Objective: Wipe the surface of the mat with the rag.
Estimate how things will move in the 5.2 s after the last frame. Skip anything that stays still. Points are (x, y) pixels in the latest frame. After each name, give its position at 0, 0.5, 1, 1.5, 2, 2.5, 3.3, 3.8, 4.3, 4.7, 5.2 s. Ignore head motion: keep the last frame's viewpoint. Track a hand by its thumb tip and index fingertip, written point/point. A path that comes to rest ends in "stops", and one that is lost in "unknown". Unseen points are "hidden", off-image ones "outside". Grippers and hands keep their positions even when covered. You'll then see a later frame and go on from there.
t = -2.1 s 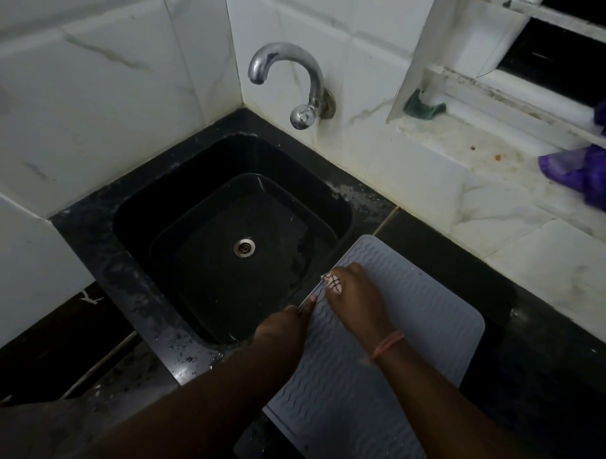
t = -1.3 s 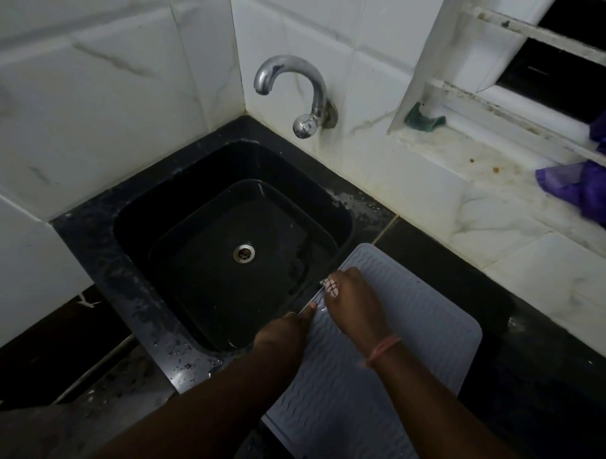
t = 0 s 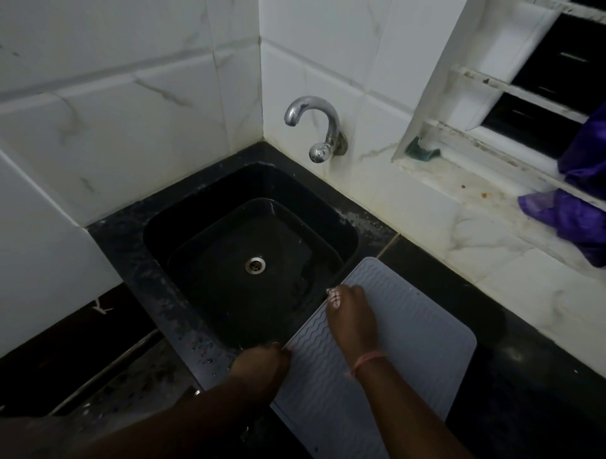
checkered rag: (334, 298) (321, 320) (286, 370) (320, 327) (295, 363) (279, 392) (295, 377) (336, 318) (322, 343) (344, 315) (333, 330)
left hand: (277, 358)/(278, 350) (285, 355)/(277, 354) (268, 365)/(265, 366) (274, 359)/(266, 366) (273, 361)/(263, 367) (271, 360)/(265, 366) (281, 357)/(278, 357) (287, 355)/(289, 344) (295, 351)/(300, 346) (300, 349)/(307, 335) (310, 342)/(318, 323)
right hand: (330, 301)/(335, 292) (316, 321)/(320, 316) (282, 368)/(285, 363) (313, 332)/(321, 322) (292, 361)/(297, 353) (275, 391)/(278, 379) (291, 374)/(292, 370) (329, 321)/(337, 314) (314, 344)/(321, 339) (336, 319)/(346, 309) (327, 330)/(332, 324)

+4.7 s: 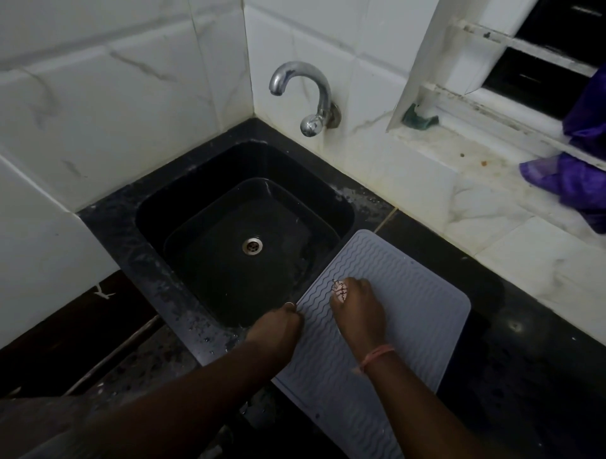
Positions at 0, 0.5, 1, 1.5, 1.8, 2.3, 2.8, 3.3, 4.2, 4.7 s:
checkered rag: (340, 292) (329, 306) (340, 288) (333, 302) (350, 278) (350, 276) (356, 284) (364, 259) (369, 246) (352, 270)
left hand: (296, 325)/(303, 311) (306, 319)/(314, 300) (307, 319)/(317, 292) (307, 329)/(323, 285) (309, 327)/(324, 281) (322, 309)/(329, 269) (320, 321)/(328, 269) (317, 311)/(329, 268) (320, 314)/(336, 264) (320, 310)/(335, 267)
right hand: (332, 295)/(341, 285) (322, 306)/(328, 300) (333, 289)/(339, 282) (325, 299)/(327, 301) (341, 277)/(347, 273) (338, 280)/(359, 259) (345, 294)/(360, 263) (358, 259)/(367, 246) (364, 247)/(372, 236) (345, 273)/(349, 268)

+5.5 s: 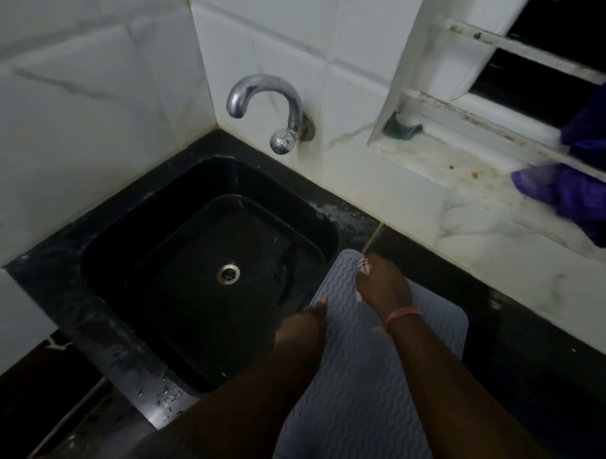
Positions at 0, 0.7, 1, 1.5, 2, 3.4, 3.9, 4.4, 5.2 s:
checkered rag: (364, 268) (357, 283) (341, 295) (330, 345) (309, 379) (306, 393) (279, 448) (333, 368) (295, 414)
left hand: (318, 350)/(324, 297) (305, 344)/(324, 294) (306, 347)/(326, 295) (306, 336)/(322, 298) (297, 341)/(299, 339) (283, 367)/(296, 342) (280, 381)/(295, 343) (279, 387)/(296, 344) (277, 387)/(296, 345)
right hand: (358, 270)/(364, 262) (352, 277)/(355, 283) (336, 293)/(343, 292) (322, 347)/(323, 355) (302, 382)/(308, 380) (297, 397)/(304, 395) (268, 450)/(277, 431) (321, 363)/(338, 353) (290, 411)/(298, 412)

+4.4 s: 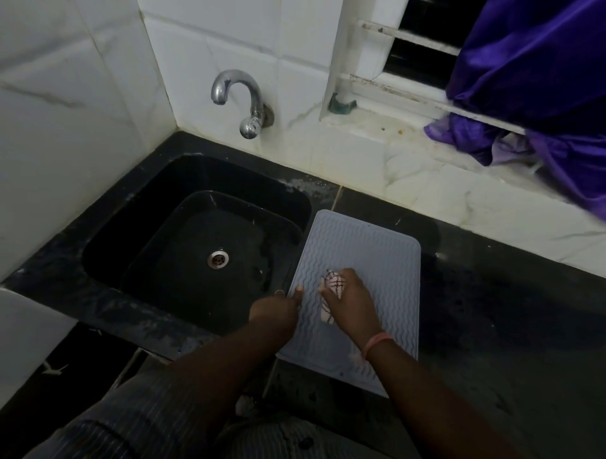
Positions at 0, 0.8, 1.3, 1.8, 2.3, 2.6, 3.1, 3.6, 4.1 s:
checkered rag: (332, 289) (313, 323) (315, 321) (329, 285) (319, 327) (331, 276) (321, 309) (310, 320) (337, 279)
right hand: (323, 287)/(333, 278) (309, 323)/(315, 321) (311, 319)/(319, 316) (325, 287)/(331, 282) (312, 325)/(319, 321) (329, 277)/(334, 271) (313, 302)/(324, 307) (303, 310)/(312, 316) (334, 276)/(341, 273)

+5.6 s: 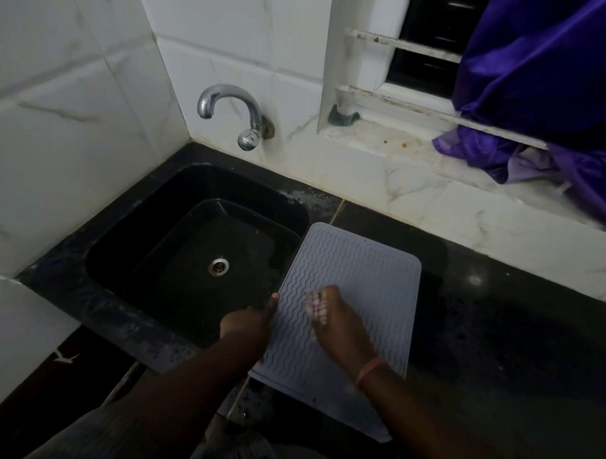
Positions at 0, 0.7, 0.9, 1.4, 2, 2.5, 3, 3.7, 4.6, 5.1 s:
checkered rag: (315, 307) (334, 285) (308, 322) (342, 262) (335, 266) (318, 288) (343, 243) (352, 233) (341, 245) (387, 251)
left hand: (261, 355)/(277, 290) (270, 342)/(277, 290) (298, 340)/(296, 283) (293, 335)/(305, 273) (294, 329)/(308, 263) (296, 332)/(308, 263) (297, 332)/(309, 265) (318, 303)/(323, 247) (316, 305)/(323, 248) (335, 288)/(341, 240)
right hand: (310, 307)/(318, 301) (328, 284)/(336, 274) (299, 322)/(306, 315) (337, 264)/(345, 255) (330, 261)/(336, 260) (313, 283)/(320, 280) (343, 239)/(349, 233) (351, 232)/(356, 227) (341, 244)/(347, 238) (377, 250)/(381, 250)

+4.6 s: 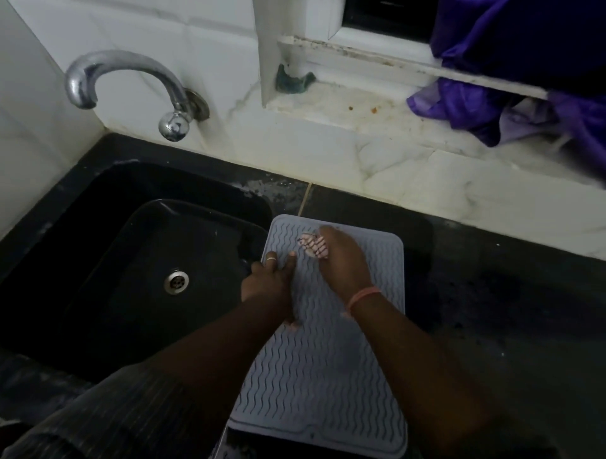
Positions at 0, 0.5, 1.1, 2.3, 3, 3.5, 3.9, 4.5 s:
checkered rag: (313, 245) (369, 249) (348, 286) (349, 246) (368, 278) (358, 274) (348, 347) (366, 252)
left hand: (294, 323)/(292, 251) (313, 300)/(313, 239) (321, 303)/(329, 241) (322, 302)/(328, 238) (328, 299)/(346, 242) (321, 301)/(347, 241) stops
right hand: (314, 245)/(319, 235) (357, 249)/(361, 248) (345, 286)/(352, 285) (350, 254)/(360, 235) (363, 285)/(372, 280) (356, 275)/(366, 263) (350, 355)/(360, 330) (368, 259)/(380, 242)

